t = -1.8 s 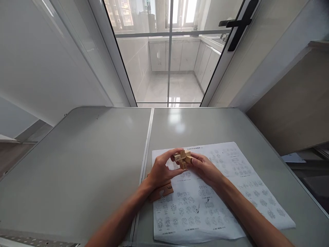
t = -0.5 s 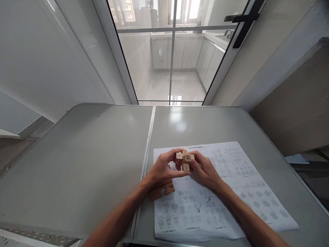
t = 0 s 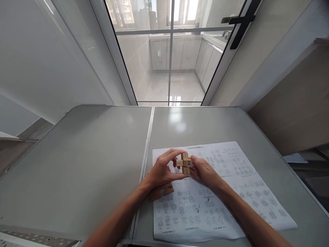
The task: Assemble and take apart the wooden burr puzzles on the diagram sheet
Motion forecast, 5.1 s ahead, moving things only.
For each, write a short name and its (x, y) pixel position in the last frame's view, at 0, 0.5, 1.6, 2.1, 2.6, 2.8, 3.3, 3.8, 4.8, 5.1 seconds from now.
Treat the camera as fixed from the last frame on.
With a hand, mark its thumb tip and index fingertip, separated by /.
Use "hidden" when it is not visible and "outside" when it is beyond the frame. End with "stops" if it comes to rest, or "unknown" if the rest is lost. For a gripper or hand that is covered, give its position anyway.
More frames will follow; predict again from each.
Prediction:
six-piece wooden burr puzzle: (185, 163) (208, 136) (228, 142) (231, 145) (228, 147) stops
flat notched wooden slat: (163, 192) (163, 192) (163, 193) (179, 183) (182, 170) (178, 171) (179, 169) (180, 172) (181, 175) (181, 172)
flat wooden slat with closed slot: (164, 186) (164, 186) (162, 184) (178, 175) (181, 164) (178, 164) (180, 160) (178, 159) (179, 158) (173, 150)
flat notched wooden slat: hidden hidden (168, 181) (183, 174) (187, 162) (187, 162) (183, 155) (178, 151) (182, 150) (182, 150)
left hand: (188, 176)/(187, 156) (181, 160)/(181, 148) (159, 194)/(158, 171) (177, 186)/(176, 164) (181, 172)/(179, 155) (181, 173)/(179, 155) (173, 161)/(178, 155) (172, 160)/(175, 157) (174, 162)/(172, 162) (167, 155)/(167, 157)
right hand: (190, 156)/(196, 172) (211, 139)/(203, 146) (230, 139)/(221, 144) (225, 136)/(219, 144) (187, 157)/(189, 160) (183, 165)/(183, 166) (179, 170)/(177, 164) (181, 174)/(184, 169) (180, 181)/(186, 175) (178, 177)/(192, 177)

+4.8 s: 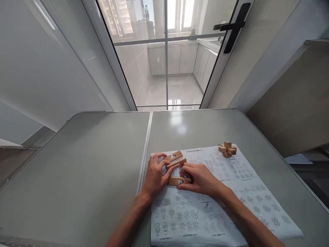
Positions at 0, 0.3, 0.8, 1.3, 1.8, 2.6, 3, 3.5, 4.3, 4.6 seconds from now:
flat notched wooden slat: (179, 181) (179, 178) (178, 164) (179, 162) (179, 162) (181, 162) (181, 164) (182, 166) (181, 168) (181, 169)
flat wooden slat with closed slot: (176, 163) (170, 156) (169, 156) (172, 157) (174, 156) (177, 157) (175, 160) stops
left hand: (172, 167)/(171, 167) (165, 160)/(165, 162) (168, 161)/(171, 156) (171, 165)/(174, 154) (173, 166)/(175, 155) (176, 170)/(178, 155) (176, 170)/(177, 154) (180, 175)/(178, 155) (173, 168)/(178, 157) (173, 169)/(179, 159)
right hand: (179, 186)/(186, 181) (176, 183)/(191, 183) (181, 166)/(184, 174) (181, 164)/(182, 172) (182, 162)/(185, 172) (184, 161)/(186, 171) (184, 161)/(187, 173) (186, 159)/(189, 172) (183, 163)/(188, 175) (183, 164)/(187, 176)

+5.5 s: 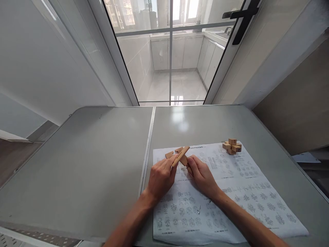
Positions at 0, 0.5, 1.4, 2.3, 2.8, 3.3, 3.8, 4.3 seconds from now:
flat notched wooden slat: (185, 161) (185, 162) (184, 159) (186, 160) (186, 160) (185, 160) (192, 173) (190, 170)
flat wooden slat with closed slot: (180, 156) (180, 157) (185, 160) (187, 161) (188, 160) (184, 158) (186, 167) (180, 163)
left hand: (175, 164)/(177, 155) (176, 165)/(180, 160) (180, 168)/(182, 167) (181, 168)/(183, 167) (183, 168)/(184, 167) (181, 165)/(181, 170) (190, 180)/(186, 156) (184, 167)/(181, 170)
right hand: (189, 158)/(191, 170) (188, 158)/(191, 170) (191, 157)/(192, 169) (196, 155)/(195, 170) (195, 154)/(193, 168) (187, 157)/(190, 169) (188, 162)/(199, 175) (188, 163)/(190, 182)

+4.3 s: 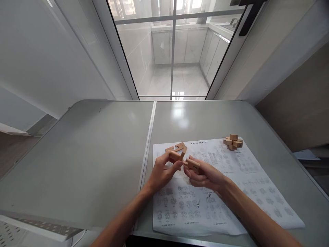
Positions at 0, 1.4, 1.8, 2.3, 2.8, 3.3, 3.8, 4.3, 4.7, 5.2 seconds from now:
flat notched wooden slat: (190, 164) (167, 155) (168, 158) (171, 164) (175, 166) (175, 167) (176, 169) (180, 171) (177, 173) (173, 171)
flat wooden slat with closed slot: (180, 157) (167, 148) (169, 151) (172, 156) (173, 160) (174, 160) (174, 161) (184, 166) (180, 169) (174, 168)
flat notched wooden slat: (175, 148) (179, 156) (181, 155) (189, 156) (185, 158) (185, 160) (183, 160) (176, 167) (172, 169) (172, 167)
left hand: (184, 161)/(180, 164) (162, 144)/(163, 157) (164, 144)/(168, 154) (169, 148)/(173, 157) (174, 150)/(172, 162) (175, 151)/(173, 162) (175, 152)/(175, 164) (176, 153)/(181, 161) (175, 155)/(179, 166) (173, 151)/(178, 163)
right hand: (188, 157)/(189, 176) (183, 159)/(182, 153) (184, 157)/(183, 159) (196, 149)/(191, 151) (192, 154)/(186, 154) (192, 155)/(185, 155) (190, 156)/(183, 156) (184, 162)/(181, 159) (183, 164)/(182, 166) (180, 169)/(177, 176)

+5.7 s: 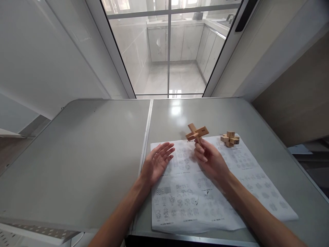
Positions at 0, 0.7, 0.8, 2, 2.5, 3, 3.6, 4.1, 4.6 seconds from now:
flat notched wooden slat: (196, 134) (215, 131) stops
flat wooden slat with closed slot: (196, 136) (214, 131) stops
flat notched wooden slat: (197, 134) (215, 130) stops
right hand: (200, 139)/(200, 145) (213, 134)/(219, 139) (214, 134)/(219, 138) (197, 142)/(200, 145) stops

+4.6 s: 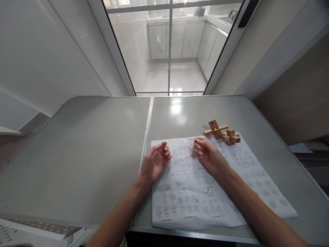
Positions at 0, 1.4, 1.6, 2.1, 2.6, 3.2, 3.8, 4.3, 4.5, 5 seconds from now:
six-piece wooden burr puzzle: (231, 138) (231, 138) (231, 138) (231, 138) (232, 136) (232, 136) (233, 135) (233, 134) (232, 134) (231, 128)
right hand: (197, 140)/(199, 143) (196, 141)/(199, 143) (198, 138)/(199, 142) (224, 133)/(223, 142) (226, 131)/(222, 136) (224, 131)/(225, 137) (228, 130)/(225, 137) (239, 134)/(234, 145) (236, 135)/(234, 146) (224, 132)/(222, 149)

